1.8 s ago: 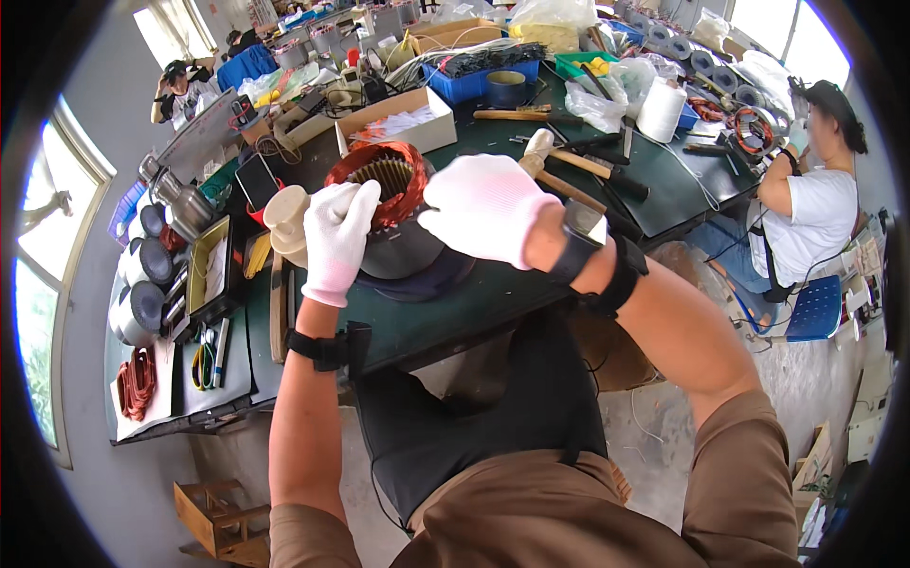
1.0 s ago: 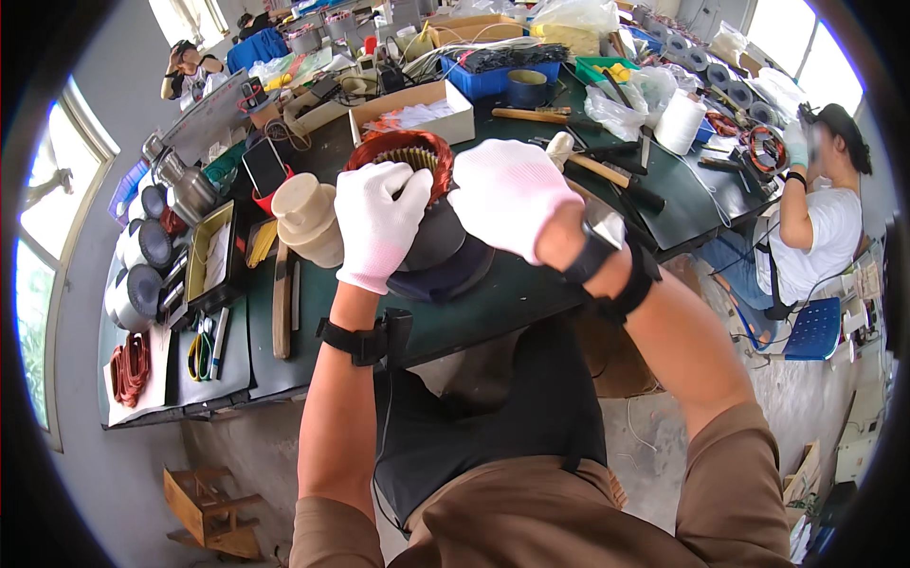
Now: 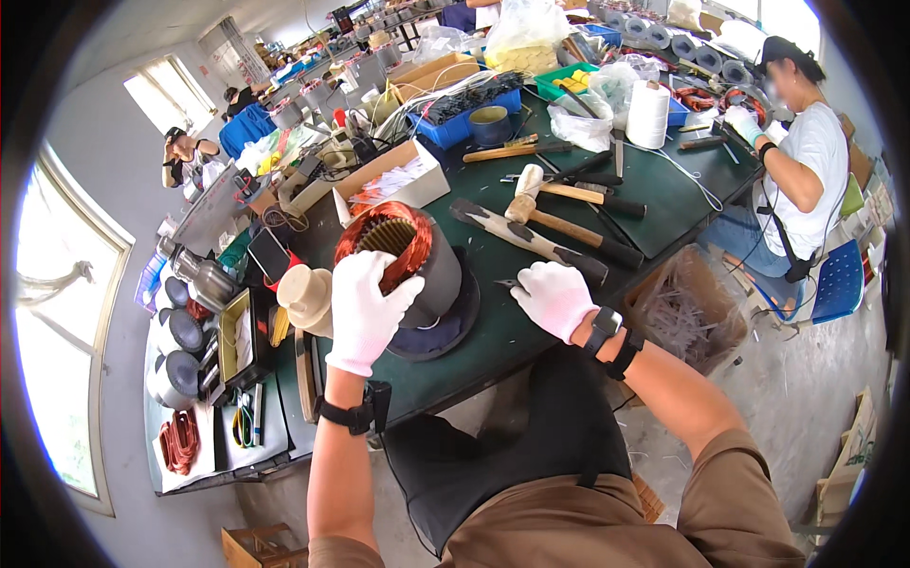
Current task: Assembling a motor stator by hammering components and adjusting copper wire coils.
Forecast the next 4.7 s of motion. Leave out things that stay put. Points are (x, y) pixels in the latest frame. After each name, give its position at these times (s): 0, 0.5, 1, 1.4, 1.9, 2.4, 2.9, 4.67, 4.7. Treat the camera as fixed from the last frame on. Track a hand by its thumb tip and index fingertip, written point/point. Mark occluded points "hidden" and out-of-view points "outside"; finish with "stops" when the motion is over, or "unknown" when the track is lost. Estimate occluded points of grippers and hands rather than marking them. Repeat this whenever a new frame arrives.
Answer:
yellow-handled pliers: (508, 284) (510, 280) (502, 284) (490, 283) stops
black and cream tapered stick: (529, 239) (529, 239) (529, 239) (529, 239) (526, 229) (419, 191) (469, 203) (498, 232) (498, 232)
left hand: (413, 280)/(390, 273) (423, 281)/(403, 258) (429, 282)/(413, 263) (422, 293)/(408, 269) (432, 299)/(418, 274) (433, 294)/(421, 274) (422, 300)/(410, 273) (360, 399)/(350, 382) (363, 396)/(354, 380)
right hand: (513, 293)/(528, 291) (514, 288)/(528, 287) (520, 285)/(532, 285) (524, 282)/(530, 277) (570, 259)/(581, 246) (495, 184)/(461, 161) (539, 232)/(525, 203) (528, 285)/(520, 270) (532, 284)/(524, 269)

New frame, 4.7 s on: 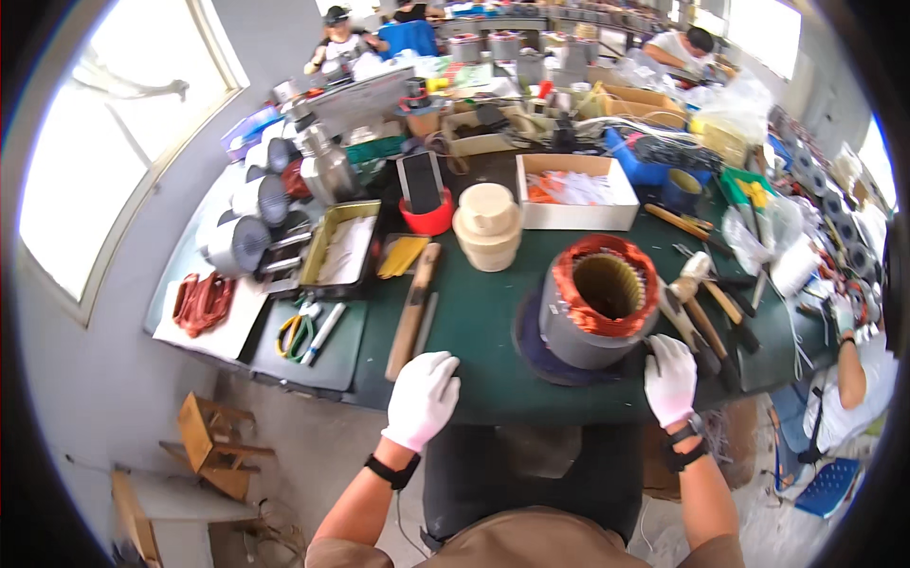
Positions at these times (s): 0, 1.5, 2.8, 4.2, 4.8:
motor stator with copper coils: (599, 302) (599, 302) (599, 302) (569, 306) (600, 337)
long thin metal rod: hidden hidden (739, 369) (616, 263) (658, 299)
small white insulation piece: hidden hidden (460, 356) (505, 274) (544, 412)
left hand: (454, 380)/(455, 361) (303, 306)/(304, 306) (449, 364)/(452, 343) (503, 283)/(507, 274) (529, 417)/(541, 399)
right hand: (653, 358)/(654, 341) (642, 356)/(644, 348) (759, 420)/(763, 424) (617, 330)/(604, 311) (624, 413)/(616, 421)

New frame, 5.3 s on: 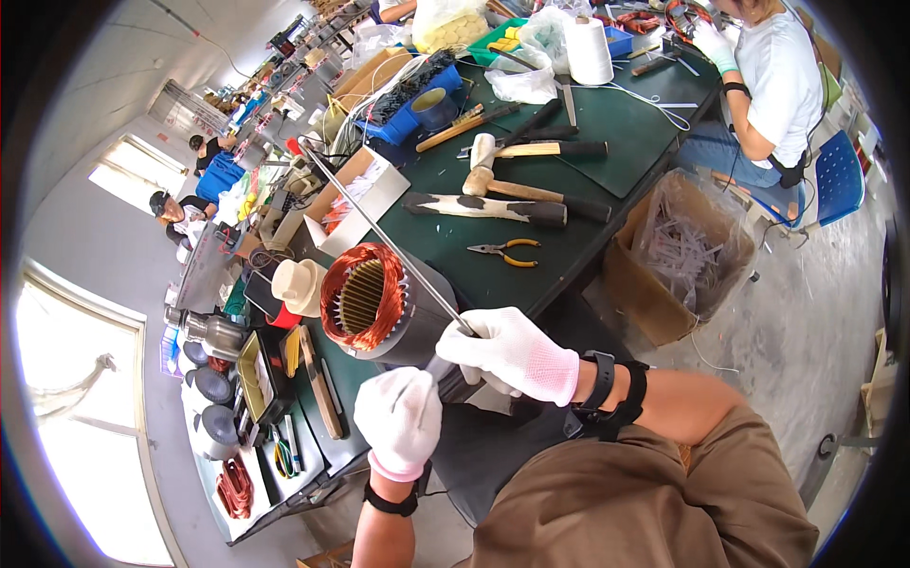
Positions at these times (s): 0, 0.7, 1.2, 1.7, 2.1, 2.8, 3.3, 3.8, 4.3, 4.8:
long thin metal rod: (391, 244) (526, 318) (527, 305) (519, 238) (547, 187) (532, 289) (551, 301) (557, 303) (517, 283) (568, 254)
small white insulation piece: (438, 368) (415, 308) (419, 298) (420, 270) (425, 275) (434, 284) (417, 314) (424, 299) (431, 301) (434, 312)
left hand: (426, 387)/(428, 377) (408, 344)/(402, 336) (413, 333)/(404, 327) (424, 331)/(396, 316) (441, 318)/(410, 310) (445, 327)/(436, 306) (413, 350)/(411, 333) (421, 336)/(413, 317) (414, 347)/(383, 307) (450, 339)/(421, 328)
right hand: (445, 346)/(453, 362) (647, 336)/(603, 309) (625, 320)/(567, 299) (583, 206)/(572, 200) (508, 123)/(521, 143) (594, 307)/(581, 290) (640, 312)/(637, 293) (614, 310)/(613, 289) (582, 277)/(585, 272) (583, 265)/(605, 268)

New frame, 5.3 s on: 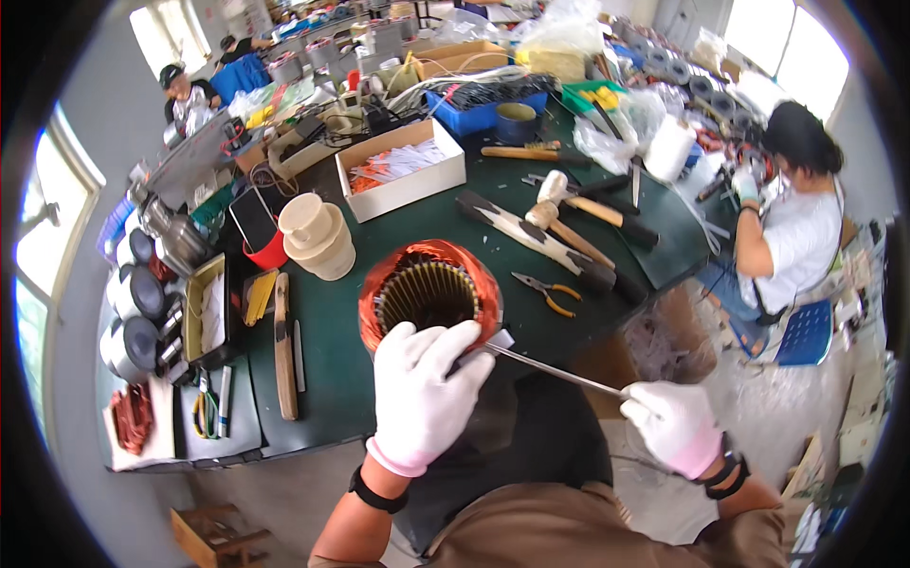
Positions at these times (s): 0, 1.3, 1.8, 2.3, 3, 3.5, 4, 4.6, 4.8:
motor stator with copper coils: (429, 304) (429, 311) (437, 310) (423, 307) (426, 313) (410, 311) (411, 314) (418, 308) (408, 305)
long thin metal rod: (569, 376) (558, 340) (592, 273) (567, 326) (593, 355) (579, 350) (548, 329) (583, 338) (547, 355)
small white insulation piece: (499, 341) (483, 318) (491, 321) (501, 324) (471, 310) (465, 320) (484, 326) stops
left hand: (475, 367)/(477, 361) (465, 354)/(473, 339) (492, 372)/(466, 355) (482, 399)/(474, 357) (465, 350)/(464, 328) (450, 357)/(455, 337) (451, 390)/(422, 352) (472, 386)/(448, 344) (477, 384)/(473, 361)
right hand: (627, 406)/(632, 402) (606, 357)/(625, 357) (608, 212)/(598, 221) (613, 323)/(609, 323) (653, 381)/(661, 366) (621, 366)/(635, 360) (603, 335)/(610, 331) (610, 360)/(607, 366) (597, 397)/(595, 395)

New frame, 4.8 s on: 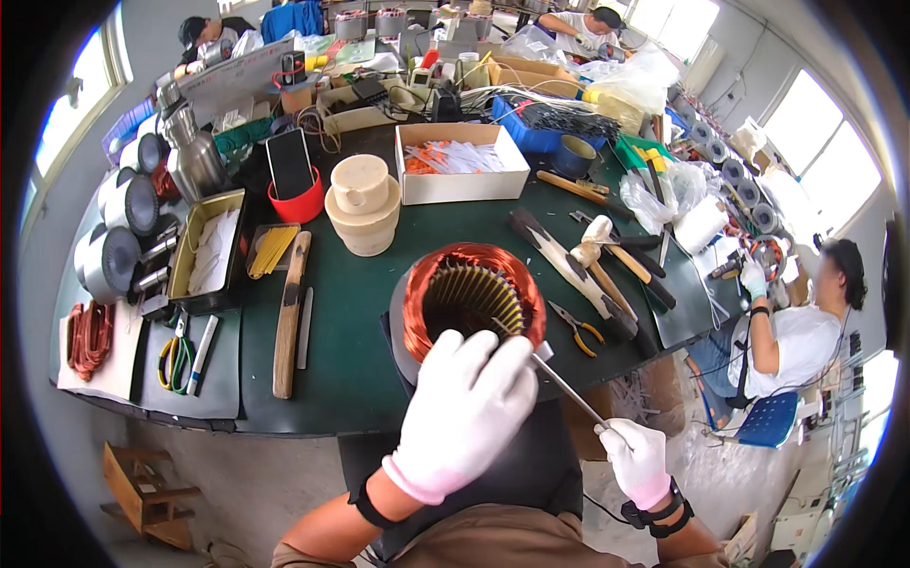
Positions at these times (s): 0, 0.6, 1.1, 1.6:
long thin metal rod: (566, 388) (609, 389) (625, 389) (580, 364)
small white insulation piece: (542, 354) (523, 323) (508, 319) (529, 320)
left hand: (518, 404)/(529, 382) (500, 353)/(510, 341) (482, 349)/(495, 337) (501, 363)/(515, 333)
right hand: (606, 435)/(602, 433) (649, 423)/(657, 416) (650, 413)/(663, 411) (611, 386)/(626, 388)

